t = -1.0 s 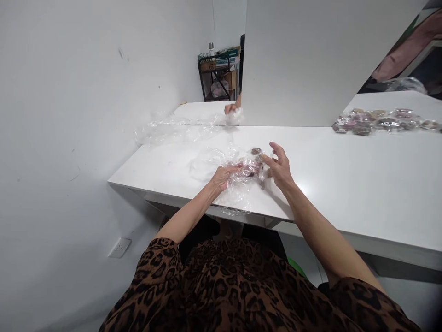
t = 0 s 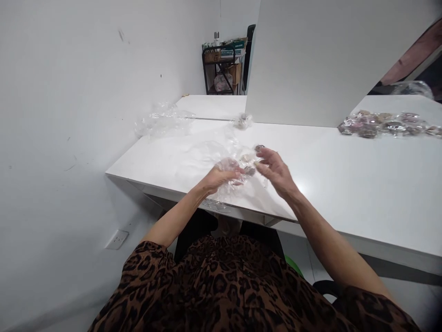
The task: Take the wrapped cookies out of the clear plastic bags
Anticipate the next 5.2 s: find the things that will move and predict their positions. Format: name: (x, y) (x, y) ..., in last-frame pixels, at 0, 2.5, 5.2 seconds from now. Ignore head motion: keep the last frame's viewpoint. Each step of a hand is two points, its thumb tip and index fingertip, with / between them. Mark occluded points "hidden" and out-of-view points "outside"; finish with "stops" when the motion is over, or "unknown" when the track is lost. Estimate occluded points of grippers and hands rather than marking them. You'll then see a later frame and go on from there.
clear plastic bag: (229, 180) (194, 131) (194, 131)
left hand: (243, 174)/(239, 168) (227, 149)/(214, 135) (312, 161)/(312, 150)

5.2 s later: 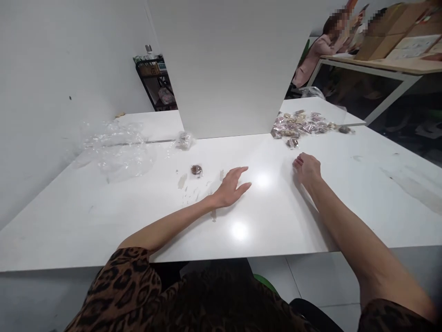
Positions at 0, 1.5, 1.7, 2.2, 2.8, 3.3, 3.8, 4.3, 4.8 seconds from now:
clear plastic bag: (184, 141) (184, 141) (184, 141) (185, 144) (188, 150) (192, 166) (197, 189) (211, 184) (198, 187)
left hand: (252, 184)/(251, 169) (219, 214)/(231, 211) (222, 216)/(236, 215) (221, 204)/(233, 202) (213, 191)/(223, 185) (184, 167)/(191, 161) (183, 166)/(202, 177) (195, 176)/(196, 163) (188, 170)/(188, 174)

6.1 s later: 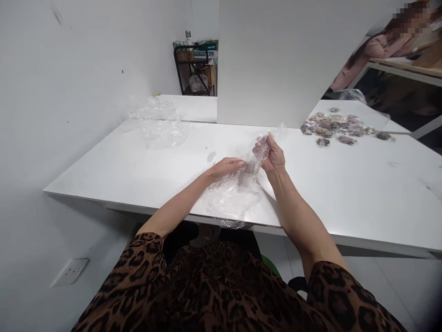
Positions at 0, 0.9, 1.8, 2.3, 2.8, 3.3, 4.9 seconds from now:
clear plastic bag: (238, 183) (228, 173) (216, 167) (214, 159) (211, 158) (215, 132) (140, 105)
left hand: (248, 164)/(246, 164) (206, 138)/(212, 144) (204, 119)/(210, 127) (206, 107)/(216, 114) (216, 113)/(226, 120) (204, 117)/(207, 128) (172, 82)/(173, 96)
right hand: (264, 130)/(265, 136) (233, 157)/(240, 146) (232, 159)/(230, 149) (239, 151)/(236, 152) (239, 153)/(237, 141) (276, 125)/(267, 130) (246, 145)/(247, 147)

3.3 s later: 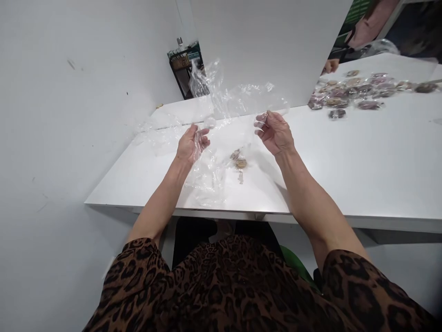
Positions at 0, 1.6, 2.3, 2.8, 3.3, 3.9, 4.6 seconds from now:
clear plastic bag: (215, 129) (145, 119) (142, 131) stops
clear plastic bag: (205, 122) (205, 122) (210, 119) (230, 147) (237, 153) (239, 133) (234, 130)
left hand: (194, 117)/(199, 127) (160, 93)/(166, 105) (211, 122)/(212, 120) (218, 134)/(219, 142) (224, 136)/(232, 144) (226, 142)/(228, 139) (222, 140)/(222, 136)
right hand: (265, 109)/(260, 116) (240, 136)/(243, 138) (234, 139)/(238, 142) (236, 139)/(245, 123) (242, 126)/(248, 132) (243, 118)/(241, 129) (249, 95)/(250, 95)

